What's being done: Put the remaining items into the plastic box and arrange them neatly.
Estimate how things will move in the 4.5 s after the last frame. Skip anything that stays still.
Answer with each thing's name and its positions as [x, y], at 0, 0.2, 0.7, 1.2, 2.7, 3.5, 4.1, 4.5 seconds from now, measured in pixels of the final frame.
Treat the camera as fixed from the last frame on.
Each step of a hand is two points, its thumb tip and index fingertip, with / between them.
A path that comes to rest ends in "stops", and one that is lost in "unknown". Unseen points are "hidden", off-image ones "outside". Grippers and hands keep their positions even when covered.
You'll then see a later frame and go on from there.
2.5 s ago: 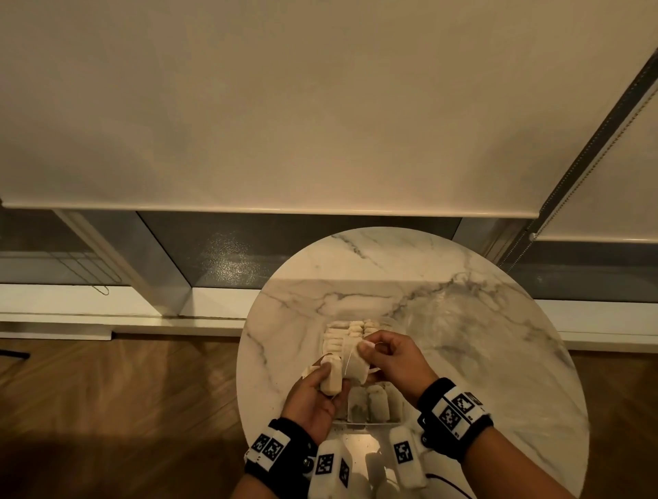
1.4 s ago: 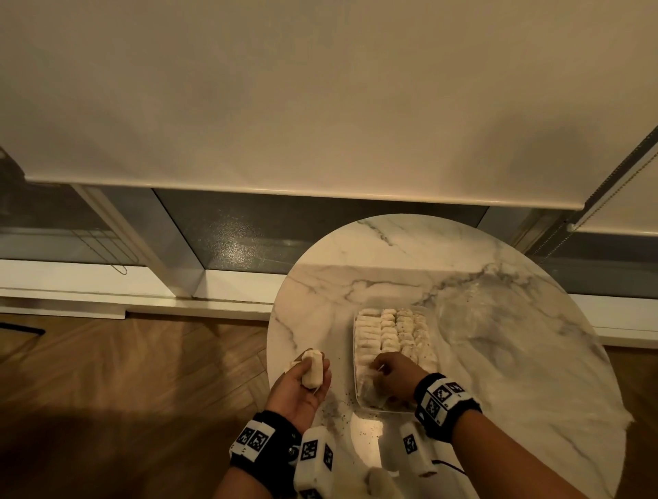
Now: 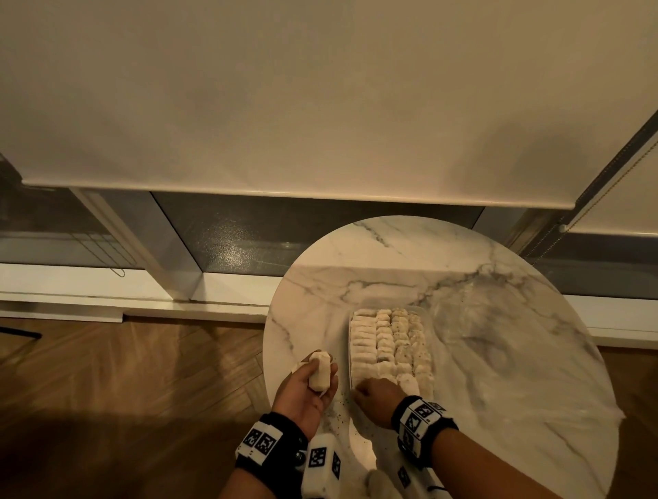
white tea sachet: [320, 371] [327, 373] [364, 374] [399, 381] [395, 367] [358, 390] hidden hidden
white tea sachet: [303, 367] hidden hidden hidden [349, 372] [299, 379] [315, 382] [313, 382]
left hand: [320, 362]/[323, 356] [324, 364]/[330, 357] [356, 367]/[370, 359] [397, 381]/[407, 365] [356, 360]/[364, 359] [321, 384]/[313, 370] [309, 366]/[325, 369] [306, 368]/[323, 371]
right hand: [352, 389]/[359, 406] [352, 388]/[358, 404] [374, 358]/[372, 353] [394, 371]/[395, 358] [393, 354]/[395, 358] [368, 384]/[358, 381] [359, 391]/[354, 399] [365, 390]/[359, 398]

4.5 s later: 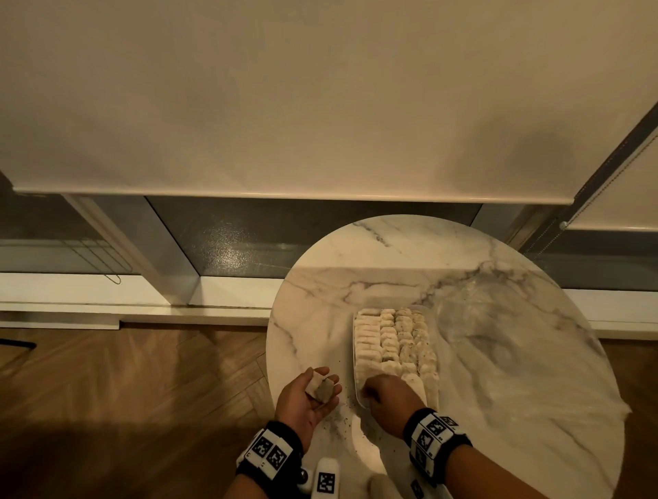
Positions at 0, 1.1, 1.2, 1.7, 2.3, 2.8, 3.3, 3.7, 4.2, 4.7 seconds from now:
white tea sachet: [320, 387] [376, 374] [383, 374] [401, 372] [418, 384] stops
left hand: [312, 372]/[329, 375] [383, 389]/[375, 370] [390, 389]/[380, 371] [401, 385]/[391, 375] [392, 407]/[381, 406] [396, 415]/[385, 401] [406, 407]/[381, 381] [407, 401]/[377, 389] [403, 398]/[378, 381] [412, 407]/[397, 405]
right hand: [372, 393]/[366, 401] [385, 377]/[382, 373] [392, 373]/[389, 369] [402, 374]/[408, 374] [419, 384]/[422, 385] stops

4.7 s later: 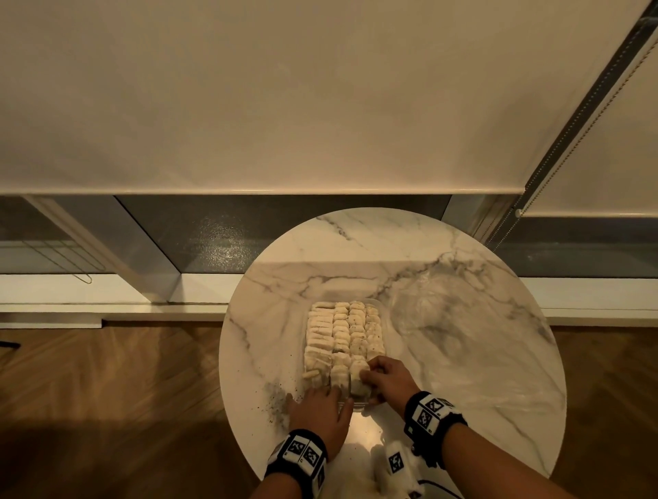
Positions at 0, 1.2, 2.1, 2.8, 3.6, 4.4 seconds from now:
white tea sachet: [360, 377] [383, 360] [382, 361] [382, 362] [382, 361] [362, 360]
left hand: [350, 399]/[340, 397] [372, 407]/[366, 400] [369, 399]/[358, 394] [370, 394]/[362, 385] [368, 394]/[357, 383] [332, 391]/[327, 391]
right hand: [362, 376]/[365, 376] [385, 358]/[385, 359] [384, 360]/[384, 361] [384, 360]/[386, 361] [384, 360]/[385, 361] [365, 356]/[366, 358]

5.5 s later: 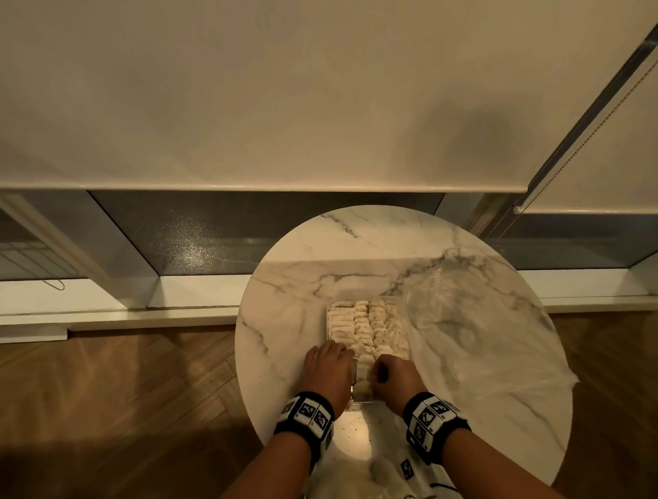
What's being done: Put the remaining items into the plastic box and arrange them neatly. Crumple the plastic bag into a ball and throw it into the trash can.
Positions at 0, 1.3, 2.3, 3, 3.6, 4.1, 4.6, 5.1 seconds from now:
left hand: [347, 369]/[354, 348] [344, 355]/[347, 338] [385, 398]/[374, 378] [352, 387]/[343, 360] [343, 376]/[338, 361] [318, 373]/[320, 356] [316, 375]/[321, 360] [325, 375]/[321, 362]
right hand: [377, 384]/[373, 380] [375, 372]/[369, 370] [386, 391]/[382, 391] [407, 386]/[409, 359] [398, 373]/[403, 354] [393, 363]/[399, 336] [392, 363]/[392, 347] [402, 372]/[398, 357]

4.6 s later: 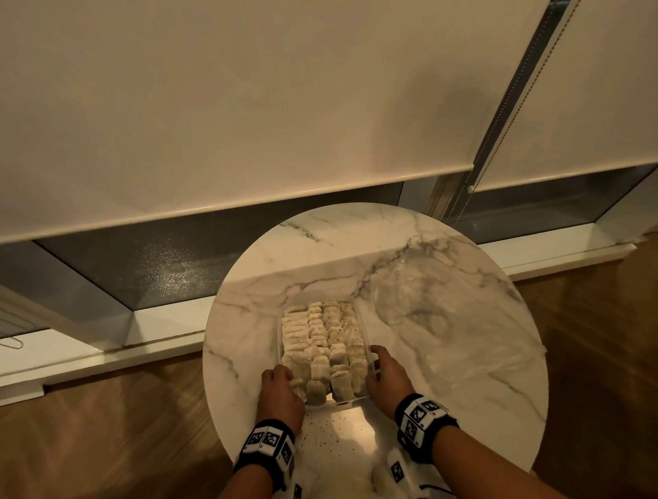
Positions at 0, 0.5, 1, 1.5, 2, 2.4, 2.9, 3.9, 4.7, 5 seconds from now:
clear plastic bag: [448, 317] [448, 317] [448, 317] [445, 342] [442, 359] [435, 374] [433, 385] [373, 316] [361, 380] [351, 377]
left hand: [288, 393]/[292, 376] [296, 392]/[291, 379] [338, 377]/[332, 360] [394, 373]/[389, 353] [433, 375]/[426, 323] [423, 370]/[418, 334] [386, 372]/[378, 345] [371, 335]/[386, 339] [323, 317]/[334, 321] [305, 314]/[312, 330]
right hand: [363, 367]/[361, 350] [372, 374]/[369, 359] [442, 353]/[467, 304] [474, 374]/[502, 330] [478, 371]/[468, 354] [471, 355]/[447, 354] [468, 327]/[465, 331] [388, 382]/[375, 355] [388, 392]/[393, 405] [391, 401]/[377, 355]

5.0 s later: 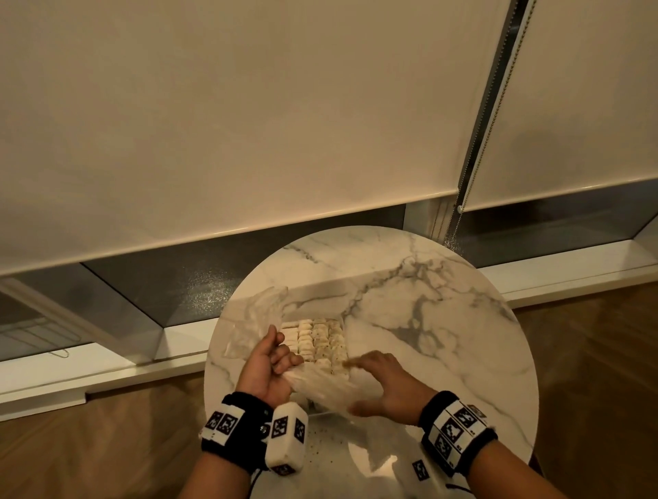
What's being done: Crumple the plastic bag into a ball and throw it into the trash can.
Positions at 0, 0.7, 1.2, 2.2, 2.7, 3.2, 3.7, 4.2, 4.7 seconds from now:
clear plastic bag: [319, 386] [313, 373] [341, 372] [380, 349] [383, 340] [391, 352] [404, 376] [476, 396] [567, 415]
left hand: [276, 326]/[280, 341] [282, 362]/[276, 360] [345, 381]/[345, 377] [364, 355]/[365, 347] [382, 345]/[386, 345] [408, 366]/[388, 346] [404, 392]/[392, 377] [469, 391]/[461, 382] [532, 368]/[507, 325]
right hand: [347, 408]/[343, 366] [322, 364]/[323, 387] [324, 353]/[318, 351] [397, 309]/[368, 330] [383, 306]/[372, 304] [378, 345]/[395, 356] [385, 367]/[384, 379] [458, 377]/[449, 380] [557, 400]/[555, 400]

